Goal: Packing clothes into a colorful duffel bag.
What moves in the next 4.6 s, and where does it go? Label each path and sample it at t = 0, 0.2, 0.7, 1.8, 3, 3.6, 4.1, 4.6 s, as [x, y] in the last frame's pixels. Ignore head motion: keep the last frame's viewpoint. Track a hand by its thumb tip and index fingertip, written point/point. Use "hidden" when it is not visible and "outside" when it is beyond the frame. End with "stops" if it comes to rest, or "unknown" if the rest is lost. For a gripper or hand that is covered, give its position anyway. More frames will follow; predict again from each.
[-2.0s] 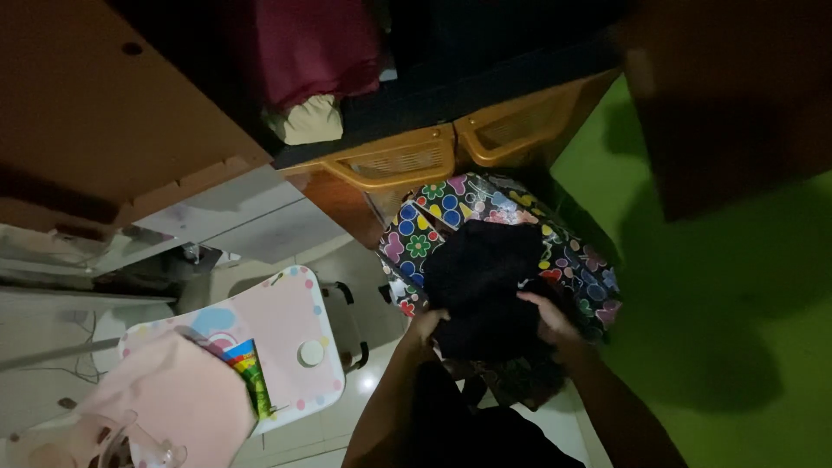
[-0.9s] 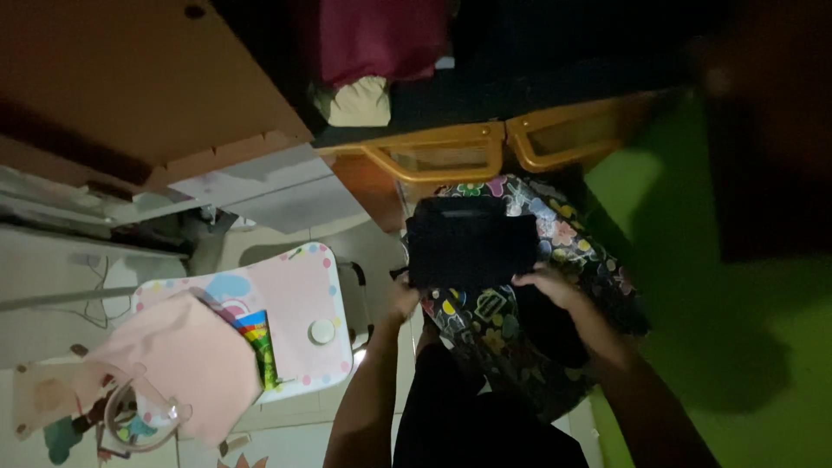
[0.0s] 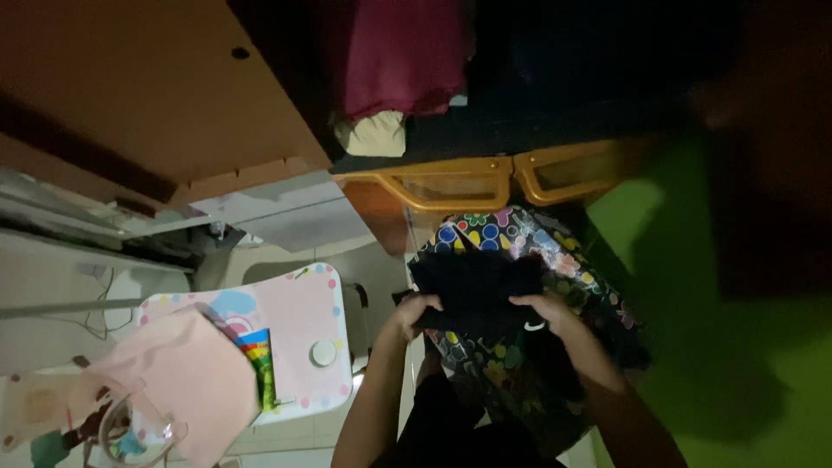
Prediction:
folded black garment with white logo: [478, 294] [496, 258] [491, 102] [495, 119] stops
dark red patterned garment: hidden hidden hidden hidden [509, 284] [509, 284] [517, 283] [562, 340]
colorful patterned duffel bag: [523, 325] [523, 325] [523, 325] [523, 325] [520, 296] [524, 292] [533, 299] [533, 299]
left hand: [440, 304]/[439, 307] [444, 286]/[445, 285] [444, 140]/[414, 125] [495, 183]/[493, 158] [476, 348]/[469, 348] [481, 345]/[464, 351] [484, 345]/[471, 346] [486, 349]/[505, 345]
right hand: [512, 298]/[512, 303] [542, 259]/[566, 253] [541, 104]/[574, 87] [546, 181]/[550, 169] [525, 302]/[564, 282] [534, 310]/[567, 294] [536, 309]/[553, 300] [617, 285]/[593, 278]

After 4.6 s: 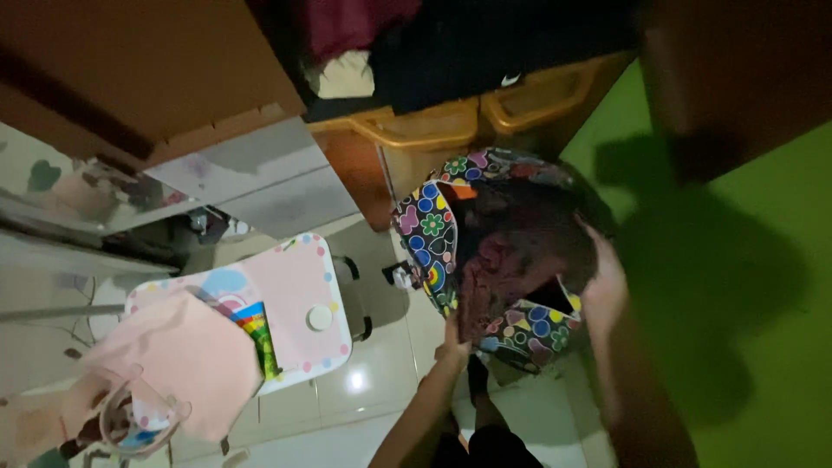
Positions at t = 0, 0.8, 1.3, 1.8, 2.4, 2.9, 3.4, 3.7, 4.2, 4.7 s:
dark red patterned garment: [517, 260] [495, 352] [486, 287] [481, 237] [469, 310] [467, 151] [439, 71] [441, 71] [433, 89] [434, 76]
left hand: [466, 302]/[483, 296] [442, 324]/[456, 285] [412, 267]/[410, 248] [417, 265]/[415, 269] [432, 312]/[426, 320] [407, 188]/[396, 173] [433, 71]/[414, 43] [419, 52]/[410, 31] [434, 125]/[442, 80] [452, 96]/[449, 40]
right hand: [575, 221]/[554, 220] [555, 293]/[532, 295] [559, 254]/[547, 234] [540, 253]/[571, 251] [516, 311]/[518, 315] [540, 147]/[580, 140] [455, 57]/[468, 16] [460, 31]/[467, 11] [461, 35]/[465, 14] [461, 54]/[461, 36]

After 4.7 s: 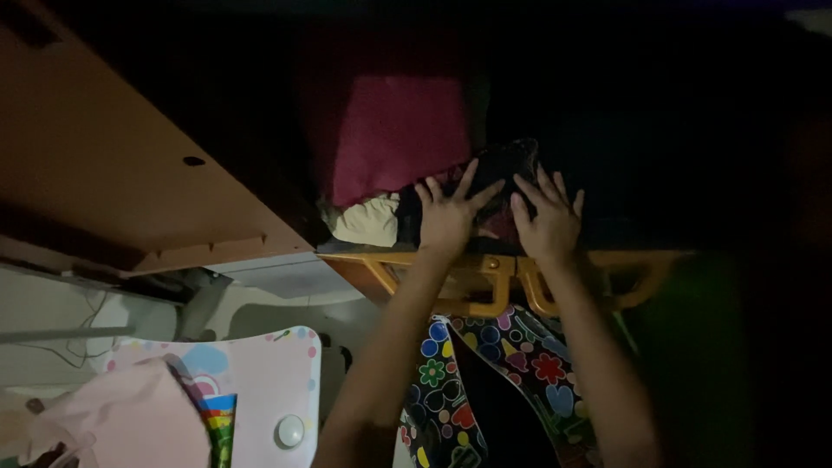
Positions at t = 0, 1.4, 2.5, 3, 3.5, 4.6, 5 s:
dark red patterned garment: [478, 198] [492, 279] stops
plain black garment: [501, 409] [501, 409] [507, 411] [509, 430] [511, 423] outside outside
colorful patterned duffel bag: [497, 390] [519, 420] [523, 410] [527, 409] [515, 411] outside outside
left hand: [492, 232]/[503, 179] outside/[444, 430] [444, 448]/[441, 414] [446, 455]/[445, 424] [450, 449]/[452, 432] [554, 467]/[564, 403] [499, 399]/[536, 373]
right hand: [512, 198]/[518, 175] [553, 411]/[553, 388] [489, 385]/[495, 359] [493, 460]/[494, 433] [569, 435]/[563, 398] outside [658, 421]/[699, 393]

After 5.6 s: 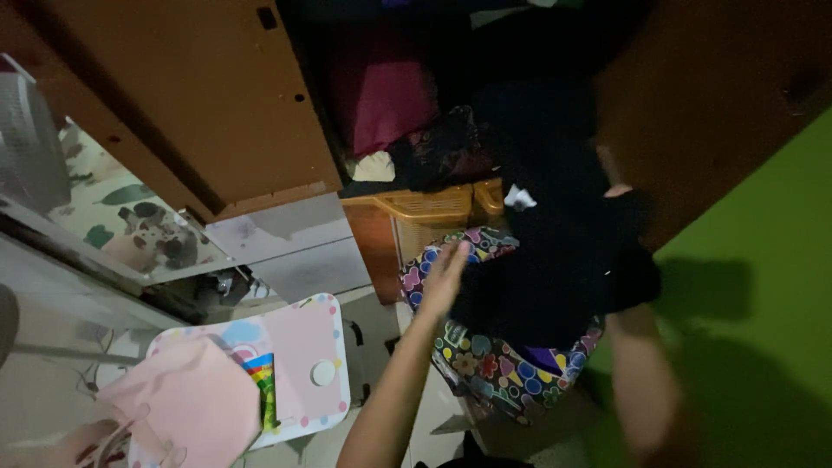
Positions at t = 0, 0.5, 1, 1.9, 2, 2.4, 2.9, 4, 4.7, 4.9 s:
plain black garment: [553, 266] [517, 279] [517, 293] [495, 323] [489, 323] [495, 322] [492, 310] [477, 291] [497, 292] [496, 291]
left hand: [461, 247]/[455, 241] [477, 276]/[481, 268] [508, 259]/[508, 254] [480, 264]/[464, 240] [453, 252]/[443, 233] [465, 260]/[455, 240] [469, 239]/[474, 243] [437, 218]/[477, 224] [493, 269]/[458, 238] [465, 239]/[468, 238]
right hand: [552, 252]/[556, 233] [591, 233]/[573, 229] [545, 267]/[540, 249] [531, 247]/[527, 225] [524, 240]/[516, 226] [536, 250]/[515, 233] [508, 234]/[530, 208] [488, 284]/[496, 254] [533, 207]/[520, 211] [543, 203]/[536, 215]

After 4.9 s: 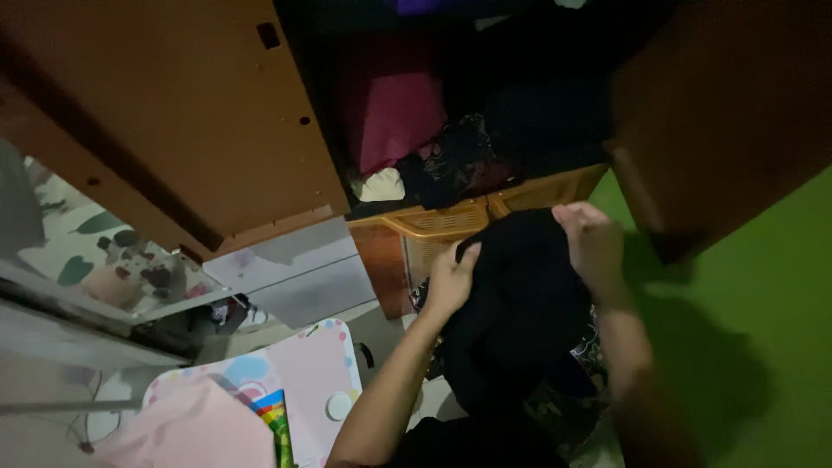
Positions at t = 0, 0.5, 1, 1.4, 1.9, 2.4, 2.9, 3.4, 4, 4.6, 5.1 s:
plain black garment: [515, 302] [508, 288] [523, 280] [559, 300] [553, 304] [537, 299] [535, 309] [536, 311] [539, 339] [518, 327] [505, 323]
left hand: [478, 250]/[479, 247] [476, 205]/[490, 226] [494, 190]/[478, 188] [585, 258]/[551, 229] [540, 225]/[522, 236] [487, 205]/[475, 226] [500, 221]/[485, 236] [513, 260]/[491, 274] [516, 281]/[510, 270] [478, 244]/[475, 245] [474, 227]/[465, 240]
right hand: [559, 209]/[551, 221] [551, 246]/[566, 235] [581, 227]/[581, 214] [573, 227]/[577, 238] [542, 264]/[554, 235] [604, 243]/[608, 230] [562, 238]/[561, 231] [569, 248]/[570, 238] [556, 264]/[557, 255] [556, 278]/[562, 271] [493, 346]/[501, 339]

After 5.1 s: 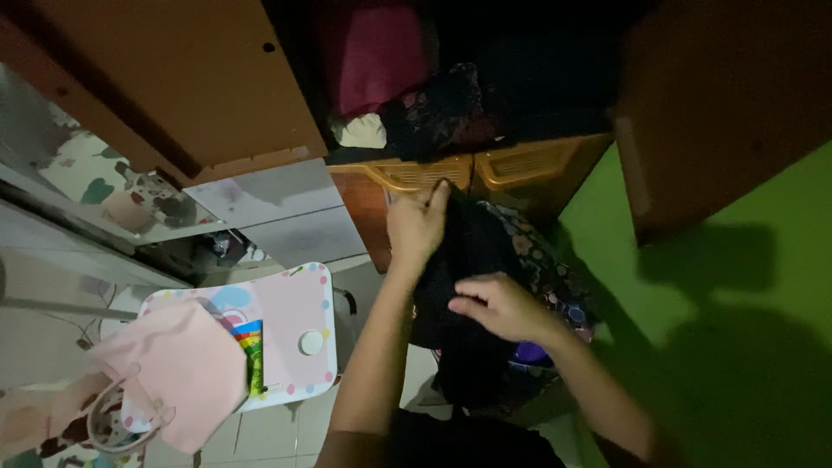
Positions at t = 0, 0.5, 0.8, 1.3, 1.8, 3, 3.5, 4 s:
plain black garment: [468, 286] [476, 299] [493, 291] [508, 261] [494, 299] [493, 289] [497, 294] [503, 276]
left hand: [448, 185]/[440, 198] [474, 208]/[462, 230] [481, 221]/[471, 195] [444, 243]/[434, 230] [501, 241]/[478, 226] [482, 245]/[466, 229] [482, 242]/[475, 246] [459, 269]/[463, 254]
right hand: [452, 306]/[464, 301] [511, 252]/[512, 250] [544, 211]/[542, 210] [611, 168]/[610, 167] [529, 226]/[524, 226] [490, 272]/[510, 217] [514, 255]/[524, 239] [553, 214]/[555, 216]

